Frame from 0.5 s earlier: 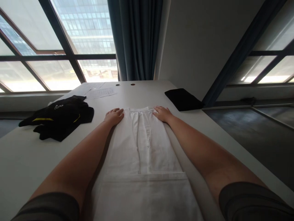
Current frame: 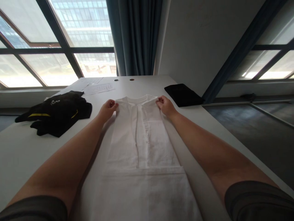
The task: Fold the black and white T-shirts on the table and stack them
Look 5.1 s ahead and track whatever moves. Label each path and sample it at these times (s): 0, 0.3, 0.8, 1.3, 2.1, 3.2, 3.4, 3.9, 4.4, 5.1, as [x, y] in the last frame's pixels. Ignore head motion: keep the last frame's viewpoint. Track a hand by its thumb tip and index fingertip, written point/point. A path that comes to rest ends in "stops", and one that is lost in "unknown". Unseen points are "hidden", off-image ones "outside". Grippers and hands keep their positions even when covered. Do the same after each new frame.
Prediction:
white T-shirt: [140, 161] [140, 163] [142, 169] [143, 172] [143, 174] [142, 172] [142, 161] [141, 153] [145, 165] [142, 151]
left hand: [119, 104]/[115, 105] [111, 121]/[110, 115] [121, 133]/[123, 124] [118, 135]/[120, 124] [127, 158]/[137, 151] outside/[148, 218] [145, 204]/[144, 198] [109, 190]/[132, 187] [111, 163]/[107, 161] [125, 130]/[124, 130]

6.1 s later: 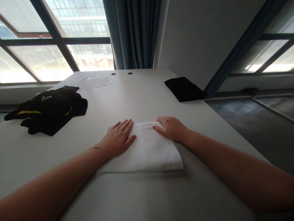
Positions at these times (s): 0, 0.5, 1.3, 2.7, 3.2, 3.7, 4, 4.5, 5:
white T-shirt: [142, 149] [142, 152] [134, 150] [188, 82] [185, 83] [188, 86] stops
black T-shirt with yellow and white print: [45, 109] [45, 109] [45, 109] [45, 109] [45, 109] [45, 109] [49, 109] [49, 108] [105, 104]
left hand: [134, 136]/[133, 123] [142, 128]/[139, 125] [131, 120]/[129, 125] [129, 124]/[133, 124] [129, 124]/[132, 124] [96, 109]/[97, 104] [60, 108]/[56, 107] [69, 106]/[58, 96] [119, 115]/[126, 106]
right hand: [154, 126]/[157, 125] [154, 123]/[160, 121] [155, 136]/[147, 121] [186, 89]/[191, 79] [193, 93]/[195, 91] [180, 94]/[180, 96] [157, 103]/[159, 106] [159, 104]/[157, 103] [158, 105]/[155, 102]

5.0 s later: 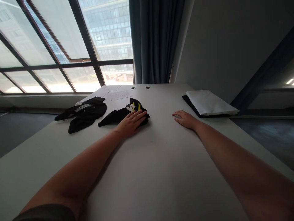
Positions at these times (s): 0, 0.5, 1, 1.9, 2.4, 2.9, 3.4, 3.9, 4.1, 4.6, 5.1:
black T-shirt with yellow and white print: [129, 114] [145, 117] [146, 119] [146, 125] [149, 124] [150, 123] [160, 141] [160, 129] [162, 127] [169, 135] [153, 153]
left hand: [139, 125]/[146, 117] [134, 126]/[138, 116] [136, 123]/[138, 123] [128, 119]/[123, 119] [124, 115]/[121, 117] [134, 122]/[135, 116] [130, 123]/[134, 119] [137, 124]/[143, 123] [145, 132]/[151, 135] [147, 143]/[146, 146] [136, 124]/[128, 123]
right hand: [175, 118]/[172, 115] [172, 117]/[168, 110] [156, 128]/[151, 122] [158, 126]/[161, 125] [169, 121]/[171, 121] [171, 113]/[171, 110] [162, 138]/[160, 137] [168, 123]/[165, 121] [173, 120]/[172, 119] [181, 122]/[184, 123] [169, 155]/[173, 154]

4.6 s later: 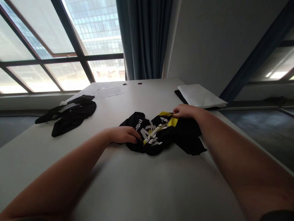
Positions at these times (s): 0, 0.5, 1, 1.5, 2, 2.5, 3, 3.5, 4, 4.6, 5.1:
black T-shirt with yellow and white print: [160, 132] [144, 153] [127, 164] [129, 164] [130, 163] [127, 161] [140, 153] [143, 140] [135, 139] [130, 138] [137, 130]
left hand: [138, 142]/[137, 145] [127, 123]/[119, 122] [130, 124]/[128, 116] [135, 129]/[138, 122] [130, 123]/[130, 116] [122, 119]/[120, 113] [141, 156]/[146, 147] [150, 158]/[154, 159] unknown
right hand: [173, 117]/[176, 118] [162, 152]/[165, 151] [144, 126]/[141, 126] [151, 119]/[151, 119] [165, 111]/[163, 111] [146, 128]/[143, 123] [159, 115]/[158, 113] [158, 115]/[155, 112] [147, 128]/[142, 129] [133, 154]/[129, 138] [147, 125]/[143, 121]

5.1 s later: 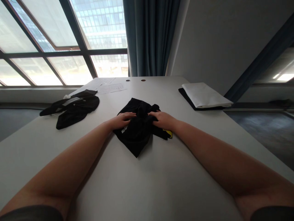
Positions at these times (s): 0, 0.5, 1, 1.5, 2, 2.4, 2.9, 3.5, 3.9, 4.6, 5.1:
black T-shirt with yellow and white print: [140, 126] [150, 120] [155, 118] [152, 114] [151, 117] [149, 115] [144, 114] [147, 110] [149, 107] stops
left hand: [134, 121]/[137, 119] [136, 132]/[140, 116] [134, 114]/[134, 114] [126, 107]/[128, 105] [134, 119]/[135, 110] [121, 107]/[119, 100] [119, 112]/[120, 108] [125, 118]/[125, 111] [123, 112]/[122, 112] [122, 110]/[123, 110] [129, 118]/[131, 118]
right hand: [150, 121]/[146, 118] [160, 108]/[159, 112] [163, 109]/[162, 114] [172, 102]/[171, 104] [159, 114]/[156, 109] [175, 107]/[171, 106] [164, 108]/[161, 105] [169, 107]/[168, 107] [151, 119]/[152, 117] [160, 110]/[157, 112] [162, 111]/[161, 111]

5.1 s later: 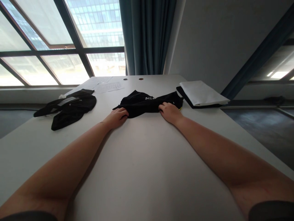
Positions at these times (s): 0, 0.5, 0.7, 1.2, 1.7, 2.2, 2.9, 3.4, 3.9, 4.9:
black T-shirt with yellow and white print: [146, 104] [147, 118] [146, 124] [143, 117] [145, 109] [145, 109] [154, 141] [154, 141] [151, 153] [149, 162]
left hand: [127, 117]/[129, 117] [147, 144]/[148, 147] [140, 151]/[139, 149] [151, 138]/[150, 126] [139, 115]/[140, 116] [139, 113]/[139, 115] [145, 126]/[144, 130] [141, 128]/[144, 120] [135, 144]/[139, 133] [138, 107]/[139, 107]
right hand: [161, 110]/[159, 109] [170, 100]/[170, 104] [164, 104]/[167, 110] [160, 111]/[159, 106] [148, 118]/[147, 114] [175, 103]/[171, 101] [176, 126]/[173, 122] [168, 125]/[166, 117] [165, 146]/[161, 132] [166, 110]/[163, 107]

